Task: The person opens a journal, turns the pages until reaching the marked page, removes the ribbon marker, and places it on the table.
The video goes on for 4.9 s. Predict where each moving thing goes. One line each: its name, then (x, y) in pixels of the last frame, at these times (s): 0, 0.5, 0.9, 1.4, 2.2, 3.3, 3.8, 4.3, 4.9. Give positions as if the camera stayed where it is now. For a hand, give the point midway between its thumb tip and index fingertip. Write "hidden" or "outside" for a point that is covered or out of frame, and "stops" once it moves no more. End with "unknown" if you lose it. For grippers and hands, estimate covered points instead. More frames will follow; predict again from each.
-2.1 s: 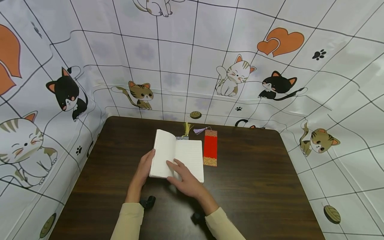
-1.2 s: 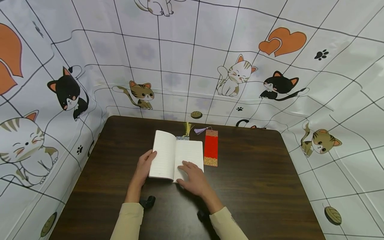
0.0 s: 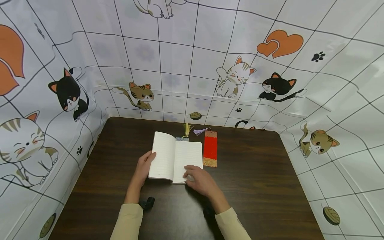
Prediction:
right hand: (183, 179) (187, 168) (186, 158) (170, 164) (168, 166) (183, 175) (184, 175) (185, 179) (189, 178)

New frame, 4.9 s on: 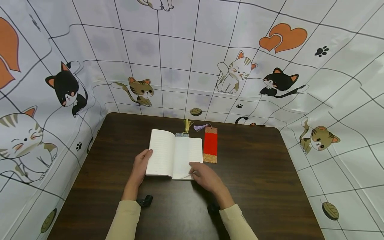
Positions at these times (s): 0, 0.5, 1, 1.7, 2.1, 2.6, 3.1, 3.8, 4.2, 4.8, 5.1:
pale green tasseled bookmark: (182, 135) (182, 135) (182, 135) (182, 135) (182, 135) (180, 153) (179, 153) (194, 145) (210, 142) (224, 144) (225, 145)
right hand: (189, 174) (192, 157) (171, 161) (161, 168) (171, 161) (187, 154) (182, 156) (197, 148) (213, 146) (228, 147) (230, 147)

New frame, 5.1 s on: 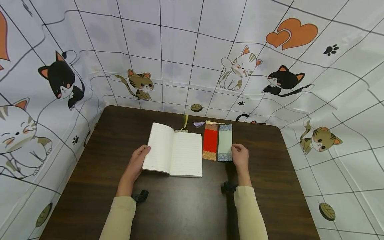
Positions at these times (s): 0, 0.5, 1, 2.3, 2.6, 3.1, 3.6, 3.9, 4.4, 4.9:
right hand: (230, 145) (226, 143) (194, 150) (179, 169) (182, 173) (182, 173) (190, 160) (195, 150) (171, 156) (161, 162)

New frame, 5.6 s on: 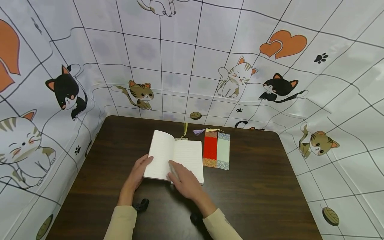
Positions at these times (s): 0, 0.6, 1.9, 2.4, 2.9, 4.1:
right hand: (167, 167) (182, 174) (192, 164) (182, 159) (166, 168) (172, 172)

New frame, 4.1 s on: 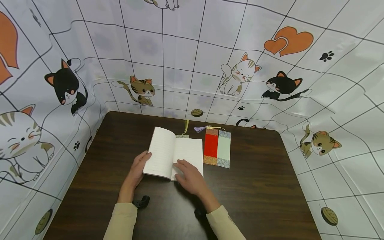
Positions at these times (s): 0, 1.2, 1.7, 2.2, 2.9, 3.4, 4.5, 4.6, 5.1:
right hand: (173, 169) (183, 174) (188, 169) (188, 155) (164, 165) (161, 169) (179, 172) (179, 173) (181, 175)

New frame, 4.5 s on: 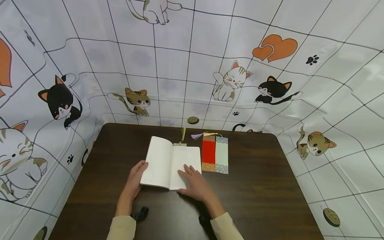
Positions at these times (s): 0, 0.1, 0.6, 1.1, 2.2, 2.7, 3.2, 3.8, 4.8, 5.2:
pale yellow tasseled bookmark: (179, 145) (179, 145) (179, 145) (179, 145) (179, 145) (179, 145) (177, 165) (178, 164) (228, 153) (237, 156)
right hand: (177, 179) (177, 180) (179, 183) (186, 181) (157, 181) (170, 172) (181, 167) (181, 165) (230, 155) (240, 157)

